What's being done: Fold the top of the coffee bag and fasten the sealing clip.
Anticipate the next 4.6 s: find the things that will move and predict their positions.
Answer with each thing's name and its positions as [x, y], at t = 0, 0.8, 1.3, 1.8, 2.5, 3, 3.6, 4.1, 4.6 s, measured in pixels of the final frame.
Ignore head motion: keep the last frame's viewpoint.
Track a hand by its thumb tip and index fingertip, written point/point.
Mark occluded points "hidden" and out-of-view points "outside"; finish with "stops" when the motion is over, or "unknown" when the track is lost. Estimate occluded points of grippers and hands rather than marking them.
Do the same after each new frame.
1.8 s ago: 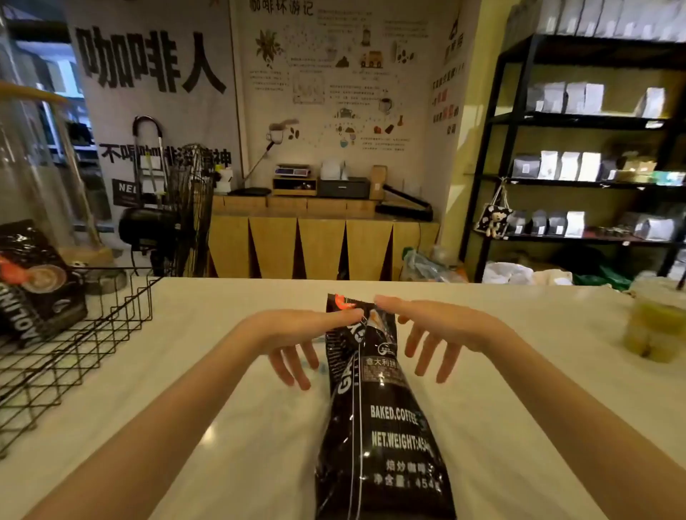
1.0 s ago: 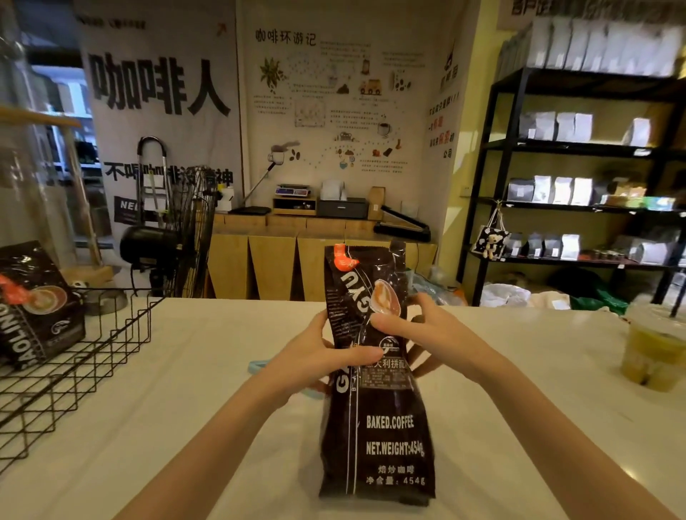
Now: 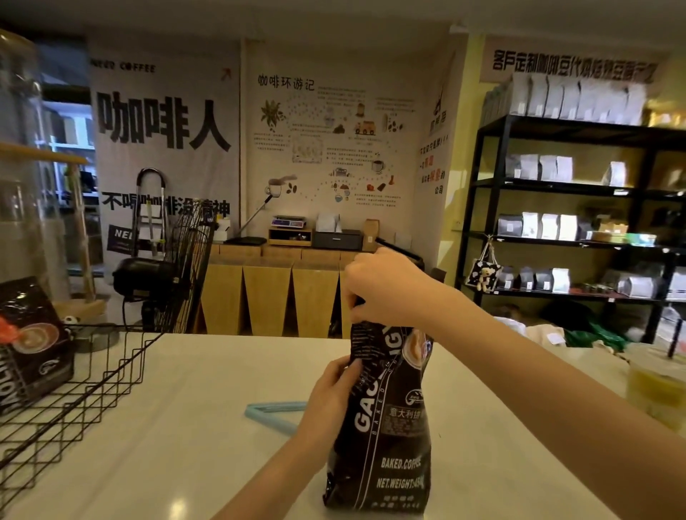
dark brown coffee bag: [384, 399] [394, 404] [395, 405] [396, 406] [406, 412] [403, 420] [377, 411] [364, 405] [354, 402]
left hand: [362, 359]/[368, 359] [350, 365]/[370, 382] [387, 391]/[373, 370] [385, 387]/[375, 355] [391, 364]/[393, 364] [379, 368]/[365, 334] [347, 366]/[349, 357] [330, 323]/[302, 302] [398, 295]/[365, 305]
right hand: [341, 303]/[352, 302] [355, 296]/[359, 287] [354, 306]/[363, 292] [365, 310]/[365, 298] [338, 293]/[386, 287] [333, 296]/[373, 286] [424, 316]/[427, 304] [382, 394]/[376, 377] [373, 403]/[375, 374]

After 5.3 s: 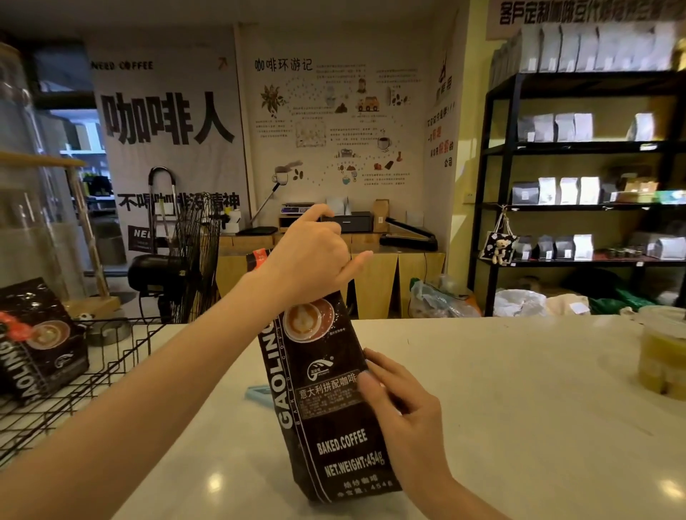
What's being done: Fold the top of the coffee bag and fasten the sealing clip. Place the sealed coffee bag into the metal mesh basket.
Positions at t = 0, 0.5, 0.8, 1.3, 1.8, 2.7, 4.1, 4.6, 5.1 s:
dark brown coffee bag: [325, 377] [318, 380] [314, 380] [329, 375] [340, 373] [341, 376] [340, 395] [343, 396] [345, 398]
left hand: [372, 245]/[335, 267] [372, 258]/[327, 275] [362, 249]/[318, 279] [359, 244]/[340, 201] [336, 340]/[326, 319] [303, 301]/[317, 309] [308, 301]/[322, 309] [310, 296]/[321, 304] [275, 363]/[282, 359]
right hand: [365, 377]/[355, 356] [352, 357]/[334, 357] [355, 360]/[333, 370] [340, 354]/[348, 315] [347, 336]/[346, 316] [359, 307]/[350, 311] [368, 307]/[356, 304] [371, 303]/[358, 302] [372, 307]/[359, 310]

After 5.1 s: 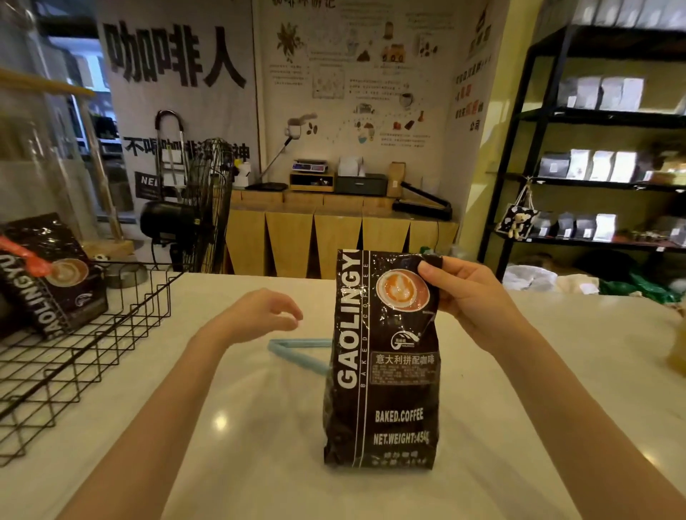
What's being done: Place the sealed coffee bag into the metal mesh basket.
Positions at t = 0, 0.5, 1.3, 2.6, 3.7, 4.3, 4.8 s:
dark brown coffee bag: [384, 359] [383, 361] [386, 361] [389, 367] [389, 370] [382, 368] [240, 255]
light blue sealing clip: [305, 352] [305, 343] [382, 265] [421, 264] [430, 269] [392, 274] [193, 138]
left hand: [302, 319]/[308, 315] [292, 349]/[291, 345] [336, 266]/[345, 241] [374, 264]/[370, 233] [441, 274]/[433, 236] [371, 329]/[355, 312] [220, 225]/[212, 207]
right hand: [419, 268]/[403, 270] [419, 269]/[403, 269] [421, 270]/[405, 270] [447, 270]/[435, 263] [447, 275]/[437, 262] [393, 337]/[385, 314] [262, 235]/[268, 212]

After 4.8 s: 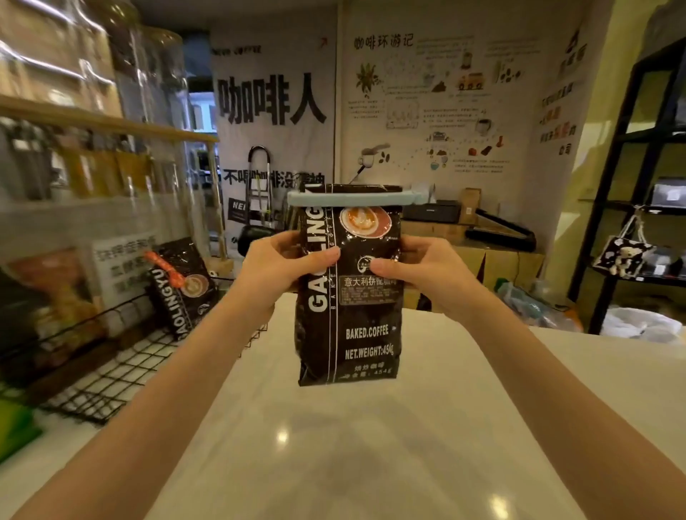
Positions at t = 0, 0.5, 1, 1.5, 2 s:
dark brown coffee bag: [349, 284] [159, 256] [91, 307] [76, 327] [72, 329]
light blue sealing clip: [357, 198] [156, 181] [82, 242] [46, 260] [33, 264]
left hand: [339, 258]/[326, 241] [154, 236]/[124, 212] [89, 285]/[51, 269] [68, 308]/[30, 295] [91, 314]/[56, 290]
right hand: [371, 268]/[374, 247] [180, 240]/[177, 222] [112, 285]/[106, 279] [90, 332]/[99, 292] [89, 346]/[100, 303]

